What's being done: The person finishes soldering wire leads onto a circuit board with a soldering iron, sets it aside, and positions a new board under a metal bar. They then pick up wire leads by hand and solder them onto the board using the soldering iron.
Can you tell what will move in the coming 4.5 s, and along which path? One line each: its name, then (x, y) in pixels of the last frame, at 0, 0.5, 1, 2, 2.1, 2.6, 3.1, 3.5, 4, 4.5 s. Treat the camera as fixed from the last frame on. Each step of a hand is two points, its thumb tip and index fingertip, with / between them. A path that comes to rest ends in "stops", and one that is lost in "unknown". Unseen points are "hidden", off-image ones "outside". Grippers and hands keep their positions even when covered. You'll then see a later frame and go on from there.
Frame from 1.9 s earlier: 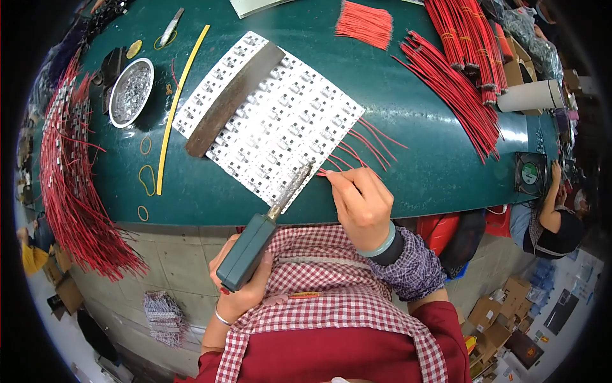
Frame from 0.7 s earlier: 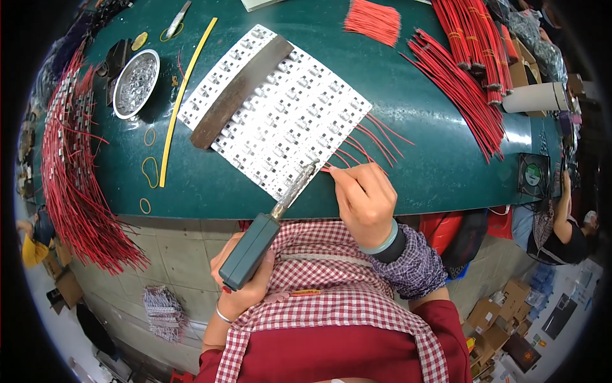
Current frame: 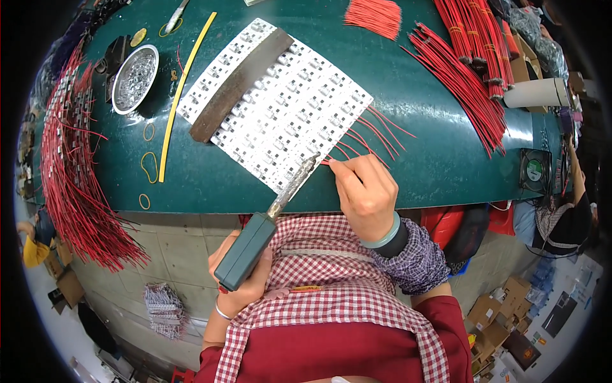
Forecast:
green soldering gun: (262, 226) (260, 227) (264, 229) (260, 232) (261, 232) (257, 235) (254, 236) (257, 240) (248, 240) (194, 205)
small bunch of short red wire leads: (326, 163) (322, 169) (318, 171) (317, 174) (316, 174) (317, 174) (311, 181) (310, 182) (314, 180) hidden
left hand: (265, 255)/(260, 246) (263, 256)/(257, 243) (265, 256)/(260, 246) (262, 260)/(256, 249) (262, 260)/(257, 250) (259, 261)/(255, 253) (257, 263)/(251, 253) (259, 266)/(255, 258) (256, 262)/(249, 253) (222, 233)/(207, 208)
right hand: (339, 171)/(337, 162) (334, 179)/(332, 171) (332, 181)/(326, 173) (327, 184)/(325, 176) (327, 184)/(325, 177) (327, 183)/(324, 176) (323, 192)/(319, 183) (323, 193)/(318, 184) (326, 190)/(322, 183) (358, 36)/(359, 32)

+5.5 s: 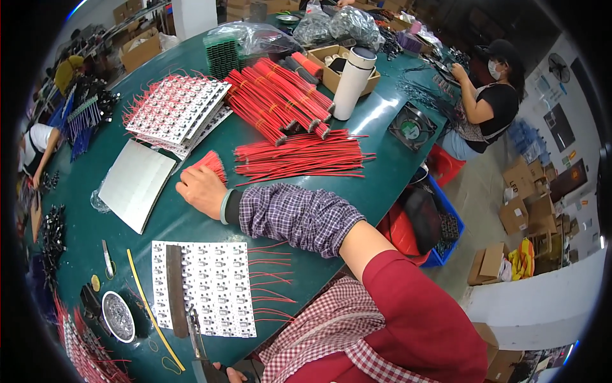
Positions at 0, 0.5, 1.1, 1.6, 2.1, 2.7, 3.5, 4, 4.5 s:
green soldering gun: (203, 364) (214, 371) (254, 372) (266, 368) (264, 373) (266, 376) (270, 381) stops
left hand: (247, 378)/(227, 367) (235, 372)/(220, 366) (275, 382)/(258, 377) (281, 381)/(273, 380) outside/(271, 382) outside outside stops
right hand: (187, 193)/(186, 190) (199, 211)/(199, 209) (272, 322)/(261, 321) (273, 319)/(263, 320) (274, 317)/(263, 319) (272, 324)/(263, 326) (272, 325)/(262, 326) stops

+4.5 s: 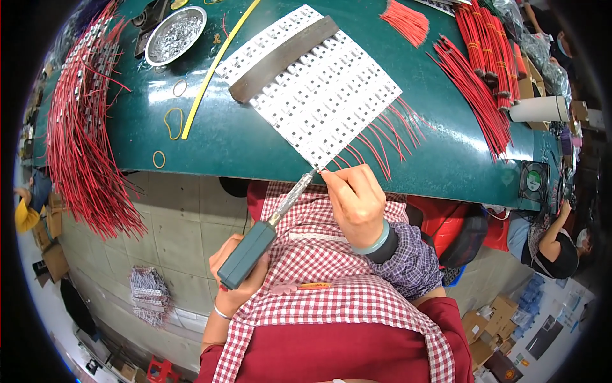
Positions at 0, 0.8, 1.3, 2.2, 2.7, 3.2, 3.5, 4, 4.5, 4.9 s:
green soldering gun: (263, 232) (245, 224) (248, 217) (248, 220) (251, 215) (255, 214) (241, 221) (225, 193) (229, 190) (234, 192)
small bunch of short red wire leads: (322, 172) (308, 165) (304, 158) (303, 157) (314, 154) (312, 155) (316, 152) hidden hidden hidden
left hand: (262, 254)/(259, 245) (252, 248)/(243, 235) (252, 243)/(247, 232) (250, 246)/(246, 235) (253, 242)/(248, 230) (255, 240)/(250, 229) (248, 243)/(243, 231) (238, 218)/(228, 196) (242, 214)/(232, 194) (242, 217)/(242, 198)
right hand: (333, 185)/(329, 171) (319, 174)/(316, 166) (312, 167)/(310, 160) (312, 168)/(311, 160) (323, 162)/(322, 153) (322, 161)/(321, 155) (324, 160)/(324, 153) (399, 31)/(402, 28) (397, 23)/(400, 20) (413, 20)/(412, 16)

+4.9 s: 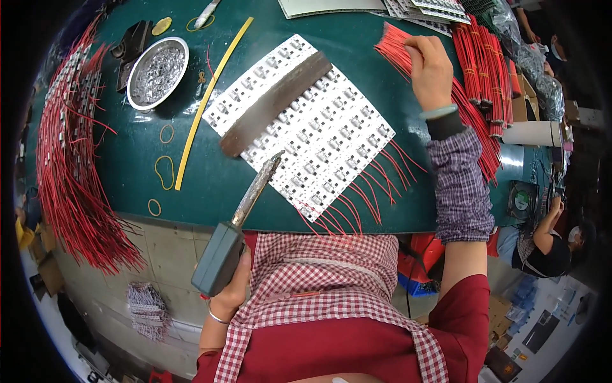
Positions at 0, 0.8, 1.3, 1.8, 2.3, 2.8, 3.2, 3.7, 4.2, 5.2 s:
green soldering gun: (229, 235) (249, 250) (248, 253) (251, 247) (252, 247) (229, 267) (251, 249) (152, 263) (199, 239) (254, 243)
small bunch of short red wire leads: (404, 43) (312, 195) (304, 199) (304, 197) (303, 198) (303, 199) (305, 197) (301, 198) (304, 203) (310, 191)
left hand: (239, 256)/(238, 242) (252, 276)/(248, 264) (252, 276)/(247, 264) (247, 271)/(245, 261) (246, 273)/(243, 264) (232, 280)/(229, 273) (246, 273)/(245, 264) (196, 281)/(184, 265) (225, 277)/(206, 244) (252, 268)/(249, 259)
right hand: (408, 48)/(407, 44) (328, 203)/(321, 193) (314, 209)/(311, 197) (310, 208)/(310, 197) unknown

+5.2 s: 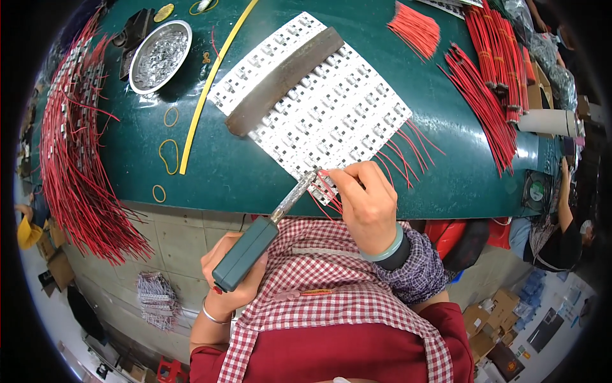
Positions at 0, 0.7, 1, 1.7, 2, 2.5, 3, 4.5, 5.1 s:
green soldering gun: (264, 228) (255, 233) (253, 228) (258, 222) (264, 217) (270, 218) (264, 221) (271, 217) (265, 219)
small bunch of short red wire leads: (324, 172) (326, 172) (367, 189) (332, 168) (332, 168) (332, 167) (333, 167) (336, 161) (337, 161)
left hand: (261, 255)/(258, 245) (255, 260)/(253, 249) (257, 258)/(252, 244) (259, 254)/(254, 238) (262, 250)/(258, 237) (265, 245)/(263, 236) (262, 249)/(258, 237) (269, 242)/(265, 232) (264, 249)/(260, 235)
right hand: (343, 184)/(335, 172) (342, 183)/(336, 172) (383, 201)/(381, 190) (338, 179)/(338, 168) (342, 177)/(336, 169) (335, 179)/(338, 176) (336, 180)/(337, 174) (348, 167)/(346, 160) (349, 167)/(348, 161)

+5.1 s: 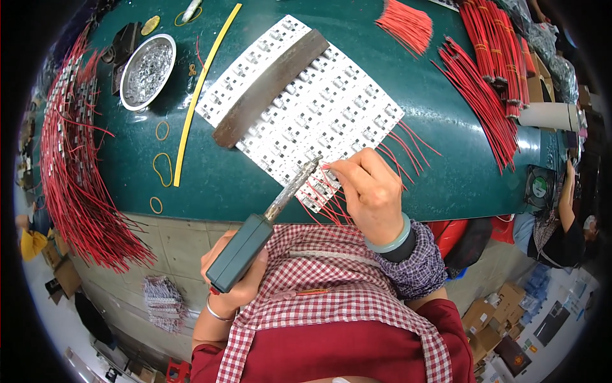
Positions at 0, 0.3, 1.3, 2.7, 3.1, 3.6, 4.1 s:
green soldering gun: (259, 226) (255, 219) (274, 211) (275, 209) (251, 228) (269, 216) (230, 236)
small bunch of short red wire leads: (327, 167) (376, 190) (331, 159) (338, 153) (339, 153) (338, 154) hidden
left hand: (260, 255)/(255, 242) (258, 251)/(253, 238) (265, 241)/(263, 233) (269, 242)/(267, 230) (258, 256)/(254, 247) (264, 249)/(260, 235) (247, 259)/(241, 250)
right hand: (340, 171)/(338, 166) (386, 198)/(388, 194) (338, 169)/(339, 163) (352, 161)/(351, 155) (353, 161)/(349, 155) (348, 160)/(348, 153) unknown

